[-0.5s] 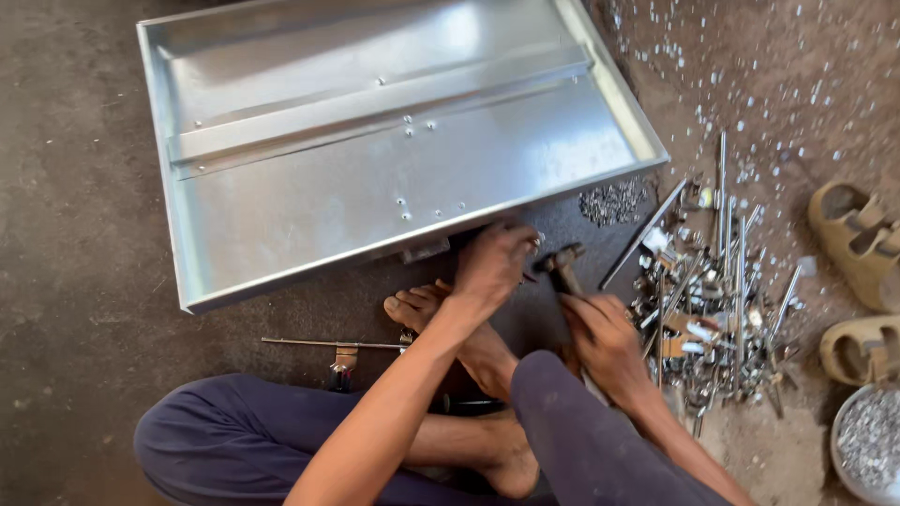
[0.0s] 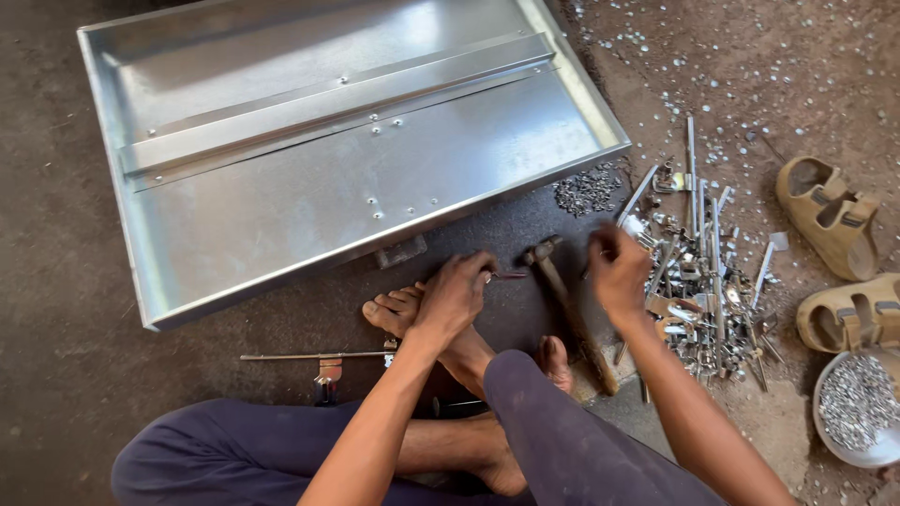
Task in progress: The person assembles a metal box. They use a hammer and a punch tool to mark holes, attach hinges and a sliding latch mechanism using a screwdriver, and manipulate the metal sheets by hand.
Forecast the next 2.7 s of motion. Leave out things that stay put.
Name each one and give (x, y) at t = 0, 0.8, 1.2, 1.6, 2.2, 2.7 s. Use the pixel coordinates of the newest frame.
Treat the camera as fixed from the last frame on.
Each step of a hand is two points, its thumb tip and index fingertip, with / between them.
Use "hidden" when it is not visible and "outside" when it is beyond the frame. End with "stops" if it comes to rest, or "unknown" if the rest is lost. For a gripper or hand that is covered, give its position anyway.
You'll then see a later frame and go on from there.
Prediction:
shallow silver metal box lid: (345, 145) (345, 145) (345, 145) (345, 145) (345, 145) (352, 108)
red metal punch: (506, 275) (512, 309) stops
small shiny latch bracket: (487, 277) (489, 254) (481, 254) (469, 250) (462, 275) (398, 215)
thin metal latch rod: (603, 254) (582, 264) (578, 259) (504, 248) (467, 280) (386, 202)
left hand: (487, 272)/(492, 263) (486, 262)/(486, 258) (477, 265)/(476, 259) (467, 262)/(470, 254) (449, 280)/(453, 270) (318, 173)/(332, 138)
right hand: (588, 241)/(591, 229) (582, 218)/(584, 209) (570, 218)/(569, 211) (486, 262)/(487, 251) (474, 276)/(470, 255) (417, 224)/(418, 197)

